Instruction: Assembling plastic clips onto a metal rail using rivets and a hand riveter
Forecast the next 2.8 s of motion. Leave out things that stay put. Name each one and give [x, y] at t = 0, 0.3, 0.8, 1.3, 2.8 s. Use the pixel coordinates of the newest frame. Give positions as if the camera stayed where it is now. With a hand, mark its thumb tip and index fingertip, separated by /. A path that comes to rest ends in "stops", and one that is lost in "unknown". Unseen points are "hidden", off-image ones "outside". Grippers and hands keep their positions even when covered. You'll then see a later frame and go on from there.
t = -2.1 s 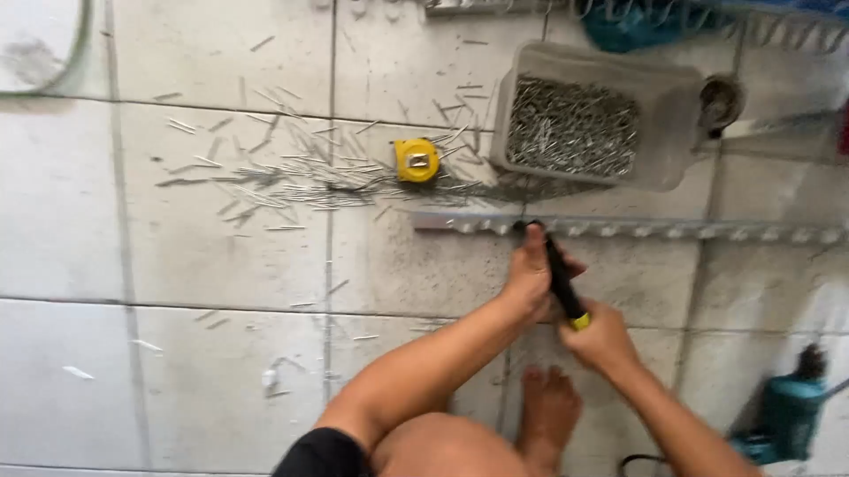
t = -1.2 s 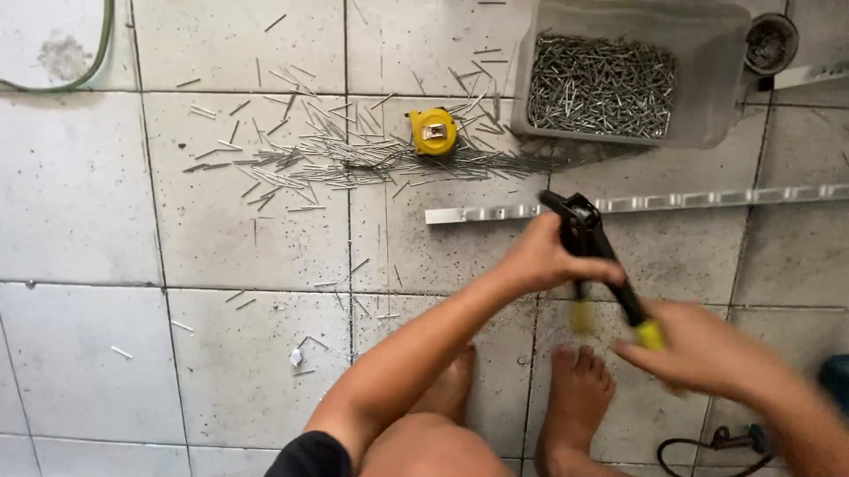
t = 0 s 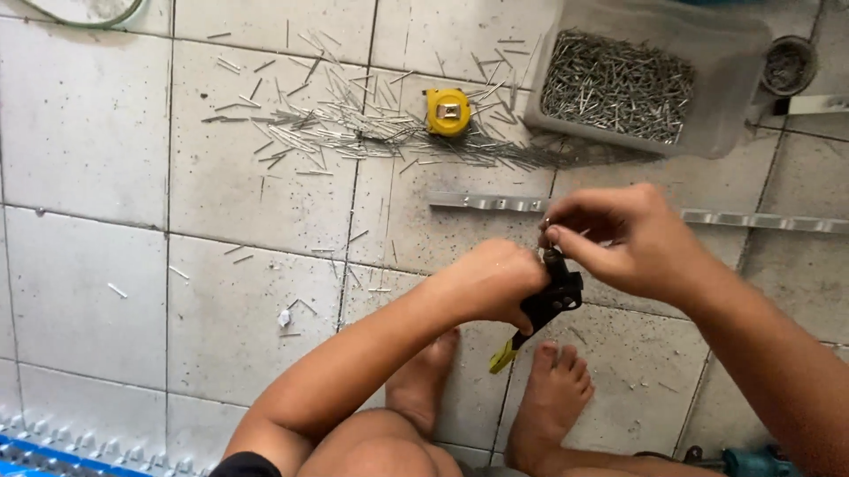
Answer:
black hand riveter with yellow grips: [541, 305] [546, 306] [559, 302] [597, 278] [583, 266]
left hand: [517, 326]/[521, 293] [515, 327]/[523, 294] [522, 331]/[529, 291] [585, 258]/[569, 257] [534, 222]/[567, 243]
right hand: [553, 240]/[541, 228] [555, 238]/[543, 231] [562, 224]/[553, 217] [544, 342]/[570, 323] [578, 328]/[586, 323]

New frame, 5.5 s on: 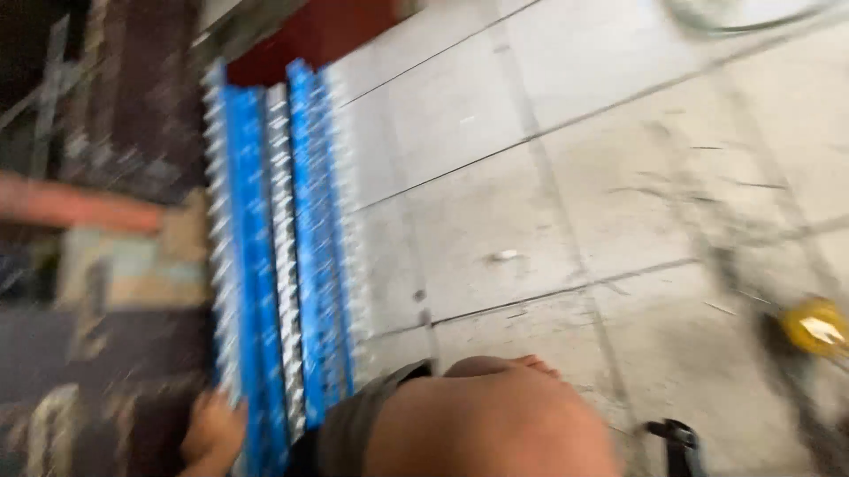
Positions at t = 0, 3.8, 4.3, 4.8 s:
metal rail with clips and blue film: [334, 252] [333, 256] [325, 247] [303, 258]
left hand: [244, 402]/[226, 389] [343, 262]/[341, 242] [343, 272]/[339, 249] [307, 261]/[300, 235]

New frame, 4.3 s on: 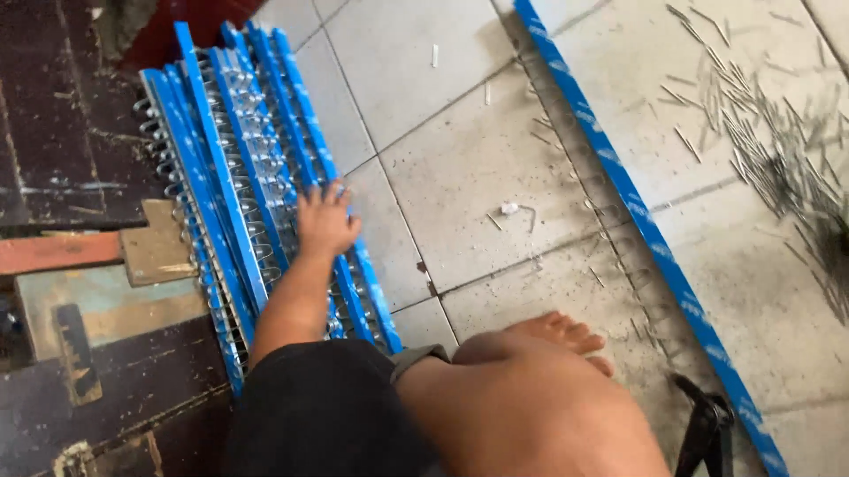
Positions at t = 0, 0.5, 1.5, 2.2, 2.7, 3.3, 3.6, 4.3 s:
black hand riveter with yellow grips: [706, 431] [706, 431] outside outside [728, 416] outside outside outside
metal rail with clips and blue film: [647, 232] [647, 232] [704, 295] outside stops
metal rail with clips and blue film: [334, 192] [314, 207] hidden hidden hidden hidden hidden hidden
left hand: [353, 219]/[347, 195] [315, 210]/[302, 184] [679, 273]/[708, 284] [788, 254]/[828, 254] outside/[766, 453] outside outside outside

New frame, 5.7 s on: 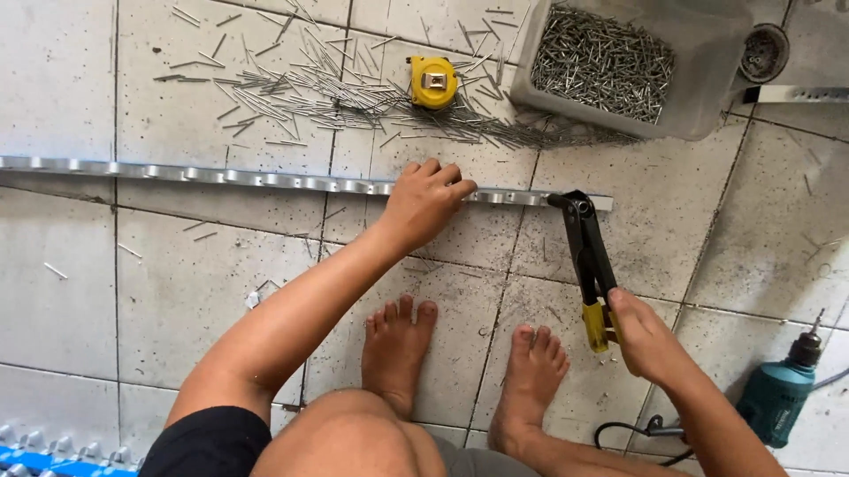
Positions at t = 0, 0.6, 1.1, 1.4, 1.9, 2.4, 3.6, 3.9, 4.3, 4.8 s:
black hand riveter with yellow grips: [590, 265] [569, 258] [568, 266] [569, 271] [577, 273] [575, 274] [543, 271] [546, 276] [565, 243] [565, 260]
metal rail with clips and blue film: [305, 183] [314, 168] stops
left hand: [458, 192]/[469, 188] [572, 227]/[579, 242] [557, 198]/[577, 239] [552, 203]/[571, 239] [561, 208]/[584, 240] [608, 266]/[589, 259] [516, 287]/[520, 261] [517, 294]/[526, 266] [594, 196]/[574, 219] [555, 201]/[564, 227]
right hand: [613, 291]/[590, 299] [565, 317]/[578, 326] [550, 319]/[560, 326] [550, 342]/[564, 336] [559, 342]/[572, 335] [557, 348]/[570, 336] [605, 191]/[591, 184] [583, 208]/[576, 210] [558, 336]/[552, 285] [559, 331]/[582, 311]

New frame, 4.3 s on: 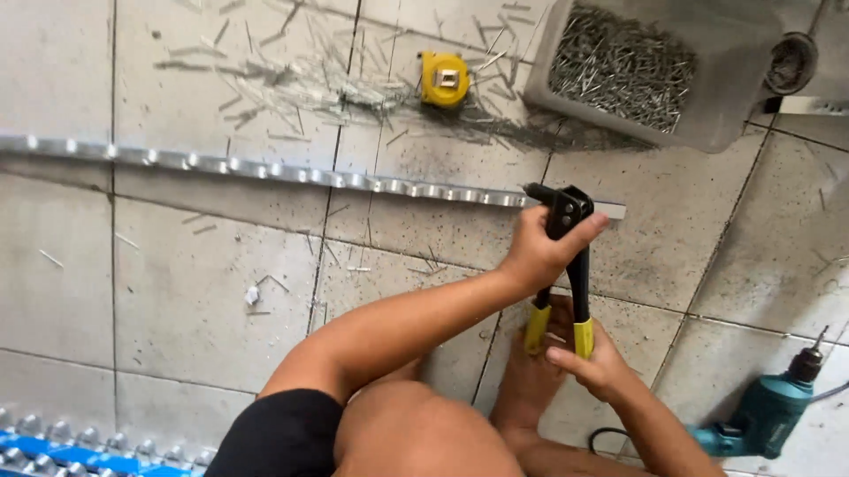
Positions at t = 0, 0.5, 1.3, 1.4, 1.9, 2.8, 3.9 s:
black hand riveter with yellow grips: [565, 265] [563, 280] [560, 284] [563, 288] [570, 286] [502, 261] [552, 265]
left hand: [597, 224]/[576, 245] [557, 224]/[564, 248] [553, 216]/[570, 252] [550, 221]/[565, 256] [547, 221]/[574, 249] [501, 303]/[484, 251] [569, 313]/[536, 275]
right hand: [553, 356]/[548, 303] [554, 350]/[577, 329] [553, 348]/[568, 334] [562, 367]/[571, 335] [559, 363]/[567, 340] [599, 98]/[613, 99] [577, 280]/[563, 222]

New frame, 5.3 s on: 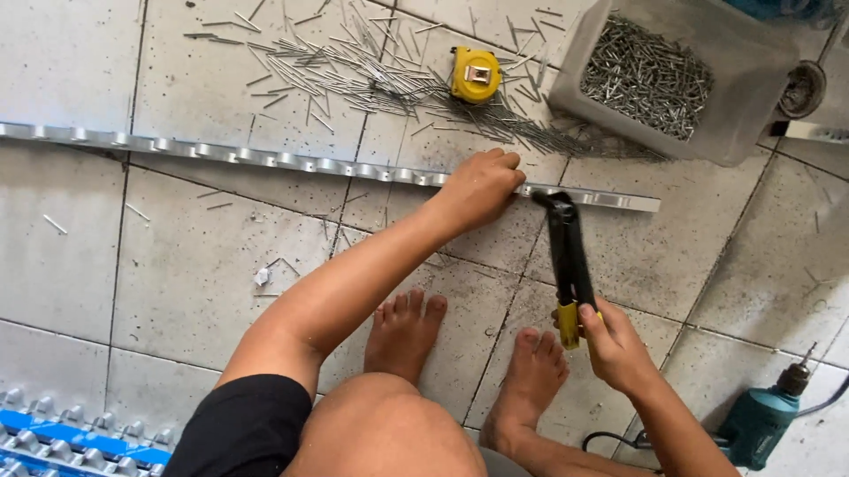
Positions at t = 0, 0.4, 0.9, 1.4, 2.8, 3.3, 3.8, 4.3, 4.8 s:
black hand riveter with yellow grips: [569, 265] [569, 254] [575, 253] [583, 244] [569, 248] [582, 242] [542, 310] [536, 304] [535, 302]
metal rail with clips and blue film: [332, 167] [325, 167] [328, 172] [332, 157] [357, 170] [397, 176] [461, 158] [565, 140] [565, 140]
left hand: [510, 190]/[510, 185] [517, 185]/[515, 183] [520, 192]/[516, 189] [578, 245]/[572, 237] [562, 185]/[581, 224] [588, 267]/[580, 223] [532, 340]/[515, 299] [530, 340]/[512, 294] [511, 334]/[508, 290]
right hand: [581, 299]/[564, 323] [584, 297]/[582, 301] [600, 296]/[612, 288] [577, 305]/[586, 311] [539, 304]/[553, 301] [621, 294]/[609, 294] [595, 194]/[607, 175] [610, 67]/[606, 49] [581, 230]/[576, 224]

